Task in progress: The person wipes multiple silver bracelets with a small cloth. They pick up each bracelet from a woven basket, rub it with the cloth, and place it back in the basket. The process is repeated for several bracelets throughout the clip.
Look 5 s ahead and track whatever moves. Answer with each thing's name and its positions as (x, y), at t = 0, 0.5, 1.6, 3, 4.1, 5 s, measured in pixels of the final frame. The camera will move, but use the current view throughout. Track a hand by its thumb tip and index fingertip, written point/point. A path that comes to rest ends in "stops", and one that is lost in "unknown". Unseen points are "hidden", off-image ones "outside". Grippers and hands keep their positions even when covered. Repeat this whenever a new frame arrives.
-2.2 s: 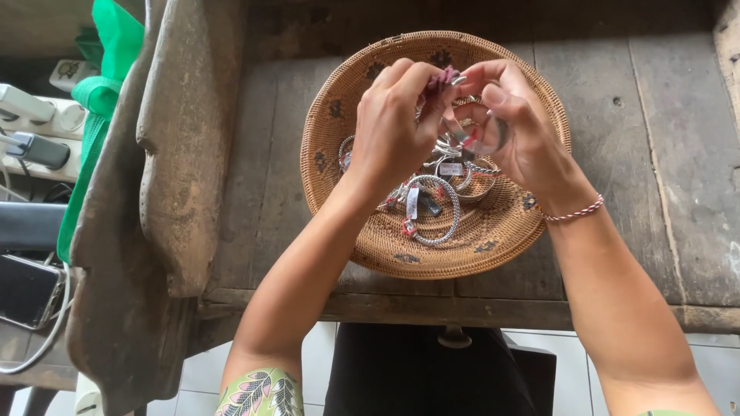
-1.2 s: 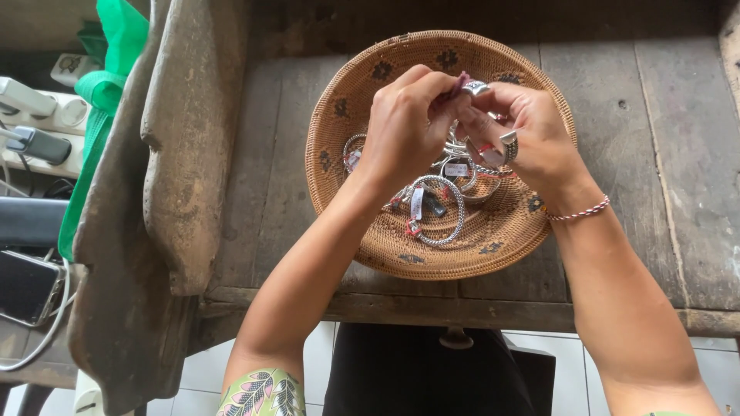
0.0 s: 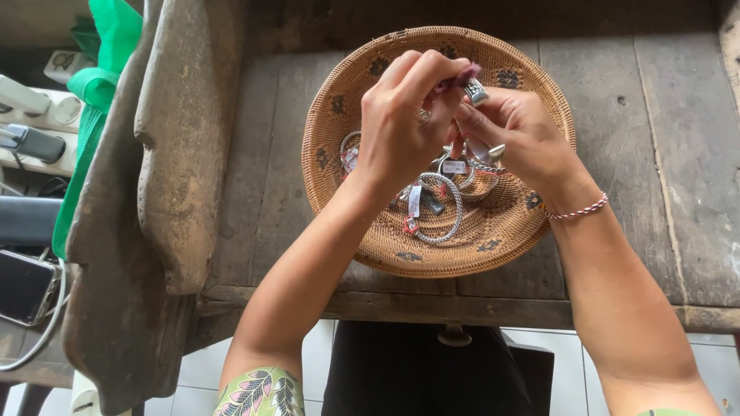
wide patterned silver cuff bracelet: (483, 116) (487, 113) (485, 112) (482, 113) (469, 112) (461, 109)
left hand: (459, 84)/(464, 73) (465, 86)/(470, 66) (467, 92)/(468, 74) (464, 87)/(472, 70) (441, 97)/(457, 74) (442, 95)/(443, 76)

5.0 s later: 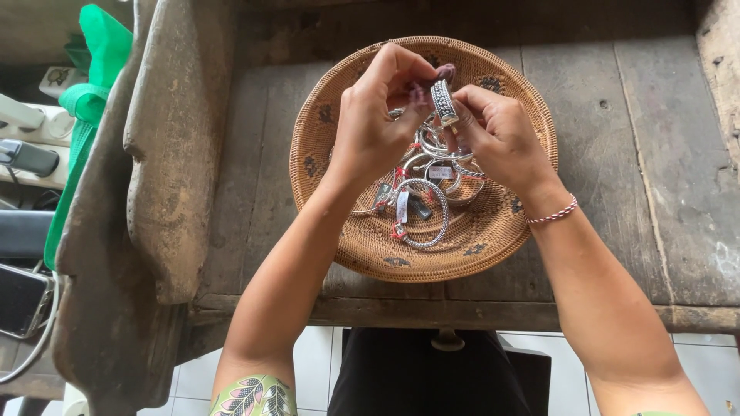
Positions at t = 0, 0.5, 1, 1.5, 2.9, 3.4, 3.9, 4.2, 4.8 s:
wide patterned silver cuff bracelet: (450, 113) (452, 112) (440, 116) (439, 115) (437, 121) (444, 117) (449, 120) (444, 117) (453, 108)
small maroon cloth: (434, 79) (435, 77) (441, 82) (437, 81) (426, 97) (433, 81) (429, 83) (434, 83) (435, 77)
left hand: (429, 100)/(429, 81) (430, 93)/(442, 62) (422, 96)/(442, 82) (419, 96)/(437, 79) (415, 116)/(442, 101) (421, 97)/(436, 80) (427, 90)/(428, 88) (424, 102)/(441, 82) (445, 90)/(443, 76)

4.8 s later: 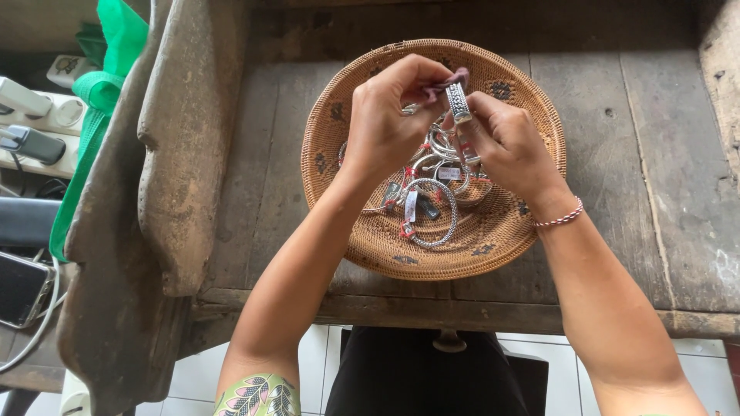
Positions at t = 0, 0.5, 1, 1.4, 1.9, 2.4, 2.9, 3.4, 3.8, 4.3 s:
wide patterned silver cuff bracelet: (461, 114) (451, 106) (476, 100) (479, 105) (477, 109) (470, 114) (471, 114) (477, 112) (478, 109) (483, 116)
small maroon cloth: (446, 83) (436, 82) (454, 80) (465, 131) (457, 90) (458, 126) (462, 113) (461, 90) (475, 132) (461, 95)
left hand: (456, 96)/(454, 83) (436, 92)/(436, 92) (440, 92)/(449, 89) (462, 130)/(470, 129) (447, 100)/(445, 103) (446, 124)/(449, 132) (444, 121)/(445, 128) (447, 109)/(441, 118) (464, 147)/(467, 154) (440, 93)/(442, 108)
right hand: (453, 119)/(447, 128) (447, 148)/(438, 89) (488, 92)/(451, 75) (484, 99)/(463, 86) (489, 107)/(453, 90) (470, 119)/(456, 88) (475, 105)/(452, 97) (482, 105)/(459, 92) (483, 101)/(463, 87) (490, 90)/(454, 107)

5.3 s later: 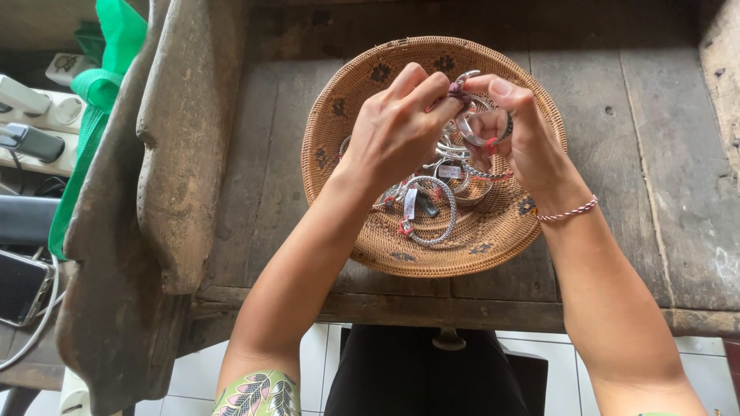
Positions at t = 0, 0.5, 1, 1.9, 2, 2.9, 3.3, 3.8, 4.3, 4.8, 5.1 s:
small maroon cloth: (456, 91) (469, 122) (467, 111) (468, 117) (463, 108) (469, 123) (468, 123) (470, 128) (470, 126) (473, 129) (466, 121)
left hand: (443, 96)/(445, 109) (451, 137)/(461, 136) (440, 130)/(457, 130) (447, 130)/(458, 131) (452, 120)/(452, 123) (450, 139)/(455, 143) (450, 140)/(455, 143) (448, 142)/(455, 145) (449, 144)/(457, 146) (451, 140)/(456, 146) (445, 133)/(448, 140)

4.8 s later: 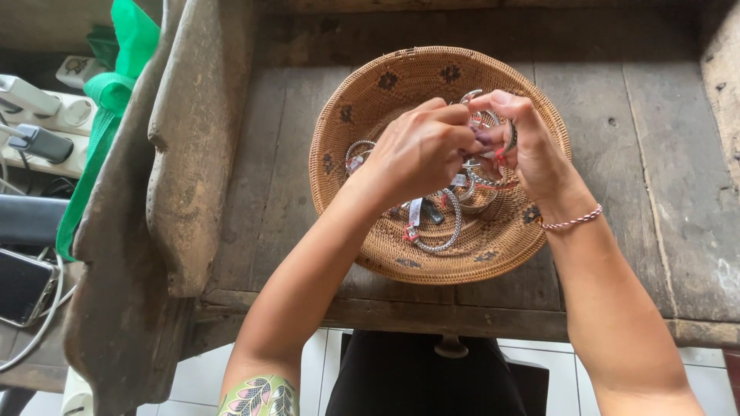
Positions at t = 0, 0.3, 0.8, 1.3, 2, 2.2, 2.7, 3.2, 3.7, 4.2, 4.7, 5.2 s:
small maroon cloth: (479, 139) (472, 131) (469, 119) (468, 123) (475, 135) (478, 134) (468, 118) (469, 121) (476, 126) (474, 125) (494, 137) (474, 112)
left hand: (457, 150)/(462, 156) (452, 142)/(455, 150) (447, 128)/(455, 134) (443, 135)/(451, 141) (455, 147)/(457, 153) (459, 148)/(463, 155) (453, 125)/(449, 135) (450, 132)/(449, 139) (455, 146)/(472, 145) (452, 143)/(463, 139) (486, 165)/(485, 165) (460, 123)/(465, 119)
right hand: (497, 97)/(458, 106) (507, 95)/(468, 108) (503, 97)/(466, 109) (500, 100)/(464, 109) (505, 98)/(467, 104) (500, 98)/(464, 103) (499, 94)/(463, 112) (492, 104)/(455, 107) (494, 101)/(465, 109) (499, 104)/(468, 102) (512, 96)/(475, 106) (517, 95)/(478, 106)

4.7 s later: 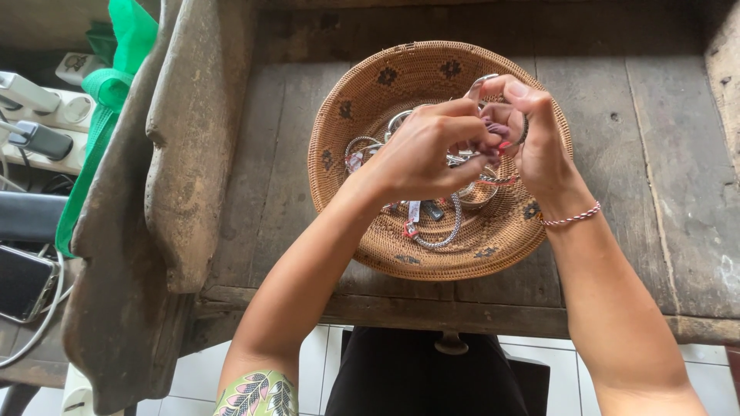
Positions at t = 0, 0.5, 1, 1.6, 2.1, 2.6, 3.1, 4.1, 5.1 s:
wide patterned silver cuff bracelet: (498, 111) (499, 116) (497, 111) (500, 115) (494, 124) (495, 127) (497, 121) (493, 126) (488, 141)
small maroon cloth: (494, 131) (474, 106) (506, 124) (479, 110) (484, 128) (496, 147) (505, 152) (478, 113) (501, 120)
left hand: (485, 159)/(484, 159) (459, 117)/(464, 113) (500, 134)/(508, 122) (462, 124)/(468, 124) (465, 141)/(476, 145) (490, 161)/(496, 160) (506, 146)/(509, 146) (461, 124)/(458, 131) (488, 116)/(492, 111)
right hand: (512, 89)/(475, 99) (517, 88)/(478, 100) (511, 88)/(475, 104) (518, 95)/(488, 99) (498, 102)/(476, 106) (503, 104)/(476, 106) (505, 95)/(480, 98) (496, 109)/(468, 115) (522, 89)/(476, 119)

